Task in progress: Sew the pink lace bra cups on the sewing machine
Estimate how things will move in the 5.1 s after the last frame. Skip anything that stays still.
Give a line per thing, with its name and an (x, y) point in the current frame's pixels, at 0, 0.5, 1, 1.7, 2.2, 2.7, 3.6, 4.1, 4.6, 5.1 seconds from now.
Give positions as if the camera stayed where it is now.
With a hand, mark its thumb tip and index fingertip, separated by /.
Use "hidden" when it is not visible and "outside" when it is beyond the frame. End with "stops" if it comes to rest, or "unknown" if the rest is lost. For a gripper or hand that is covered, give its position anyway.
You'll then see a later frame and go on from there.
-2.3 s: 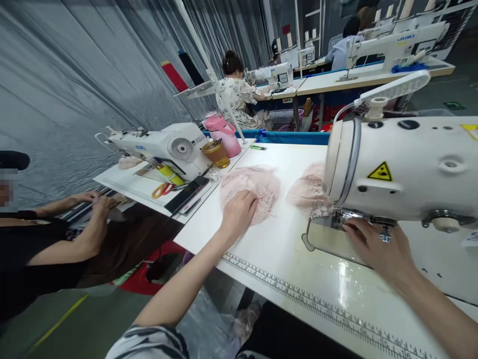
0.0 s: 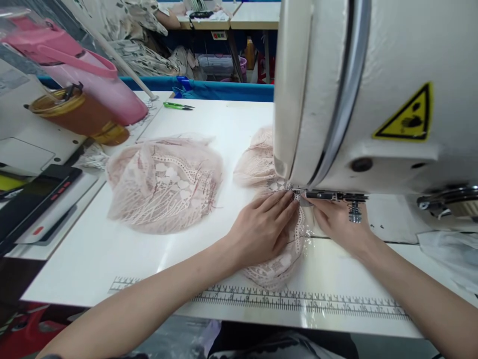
pink lace bra cup: (278, 239) (278, 241) (282, 231) (285, 222) (273, 210) (269, 206) (269, 202) (271, 204) (265, 194) (263, 188)
left hand: (288, 227)/(299, 204) (285, 226)/(298, 202) (294, 248)/(298, 237) (289, 257)/(281, 237) (283, 233)/(282, 238) (279, 236)/(291, 225) (280, 233)/(292, 222) (287, 230)/(296, 221) (277, 224)/(285, 221) (269, 220)/(282, 213)
right hand: (317, 205)/(305, 195) (313, 202)/(310, 198) (319, 215)/(307, 222) (312, 226)/(309, 228) unknown

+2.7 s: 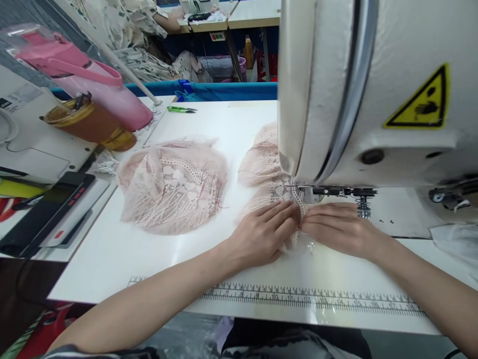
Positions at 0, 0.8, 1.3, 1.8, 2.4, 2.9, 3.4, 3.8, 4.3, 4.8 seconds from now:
pink lace bra cup: (275, 204) (274, 201) (277, 202) (271, 193) (267, 186) (267, 182) (269, 179) (269, 179) (268, 178) (265, 173)
left hand: (287, 234)/(297, 222) (287, 231)/(299, 220) (294, 228)/(303, 218) (283, 222)/(291, 218) (276, 218)/(288, 211) (285, 221)/(297, 200) (291, 223)/(302, 204) (291, 221)/(303, 203) (282, 214)/(296, 203) (288, 216)/(295, 210)
right hand: (315, 228)/(303, 230) (316, 219)/(307, 221) (315, 218)/(305, 214) unknown

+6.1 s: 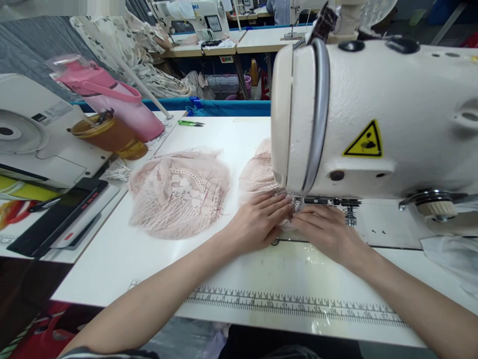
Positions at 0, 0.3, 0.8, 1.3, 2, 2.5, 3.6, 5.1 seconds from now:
left hand: (280, 224)/(293, 209) (282, 225)/(295, 209) (288, 225)/(295, 208) (292, 227)/(299, 210) (279, 225)/(293, 213) (286, 223)/(292, 216) (290, 223)/(291, 222) (286, 227)/(297, 211)
right hand: (307, 224)/(294, 223) (309, 221)/(296, 223) (310, 215)/(304, 216) (312, 218)/(307, 212) (306, 219)/(296, 219) (305, 218)/(296, 220) (302, 223)/(297, 225) (301, 222)/(292, 227)

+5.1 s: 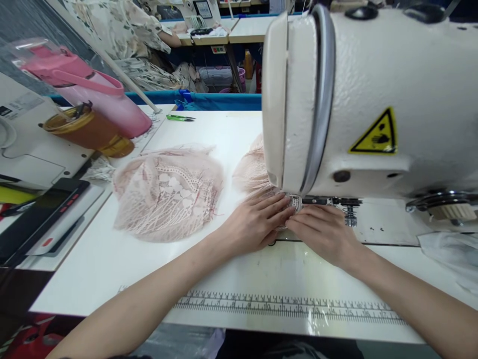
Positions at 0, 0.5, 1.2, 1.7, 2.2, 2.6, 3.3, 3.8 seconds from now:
left hand: (284, 227)/(295, 210) (287, 224)/(295, 208) (290, 224)/(295, 209) (287, 222)/(296, 207) (280, 223)/(293, 213) (276, 218)/(287, 211) (283, 220)/(288, 207) (286, 220)/(288, 208)
right hand: (299, 221)/(290, 226) (300, 222)/(290, 225) (309, 215)/(303, 219) (310, 214)/(296, 212) (303, 223)/(295, 215) (300, 225)/(292, 214) (301, 222)/(295, 207) (298, 225)/(291, 210)

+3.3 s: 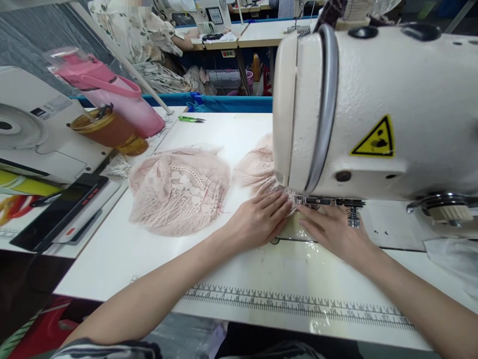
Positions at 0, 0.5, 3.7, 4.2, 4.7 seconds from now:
green thread snips: (191, 120) (191, 120) (406, 240) (393, 198) (421, 204)
pink lace bra cup: (259, 174) (257, 175) hidden (271, 187) (271, 187)
left hand: (287, 219)/(292, 207) (290, 219)/(292, 208) (392, 242)/(386, 241) (404, 189)/(389, 180) (349, 301)/(349, 284)

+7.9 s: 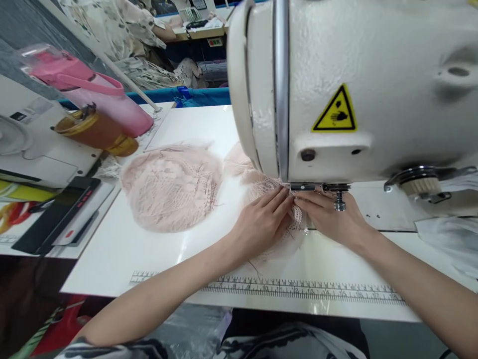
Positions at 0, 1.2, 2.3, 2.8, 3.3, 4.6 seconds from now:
pink lace bra cup: (270, 219) (271, 215) (266, 210) (271, 199) (264, 191) (267, 189)
left hand: (291, 214)/(295, 197) (285, 212)/(293, 197) (249, 254)/(259, 252) (273, 209)/(275, 215) (284, 211)/(293, 199) (276, 211)/(290, 196)
right hand: (308, 208)/(293, 200) (310, 204)/(294, 198) (315, 213)/(297, 214) (305, 216)/(296, 211) (302, 209)/(299, 215) (297, 211)/(290, 216)

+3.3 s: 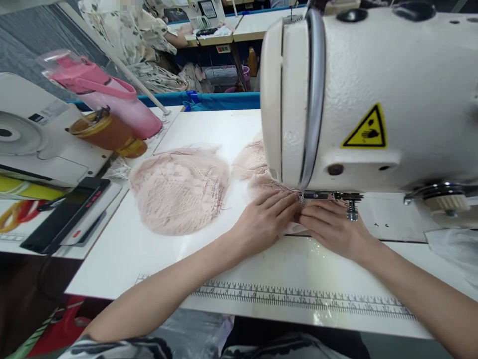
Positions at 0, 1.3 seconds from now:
right hand: (311, 216)/(307, 222) (305, 218)/(298, 222)

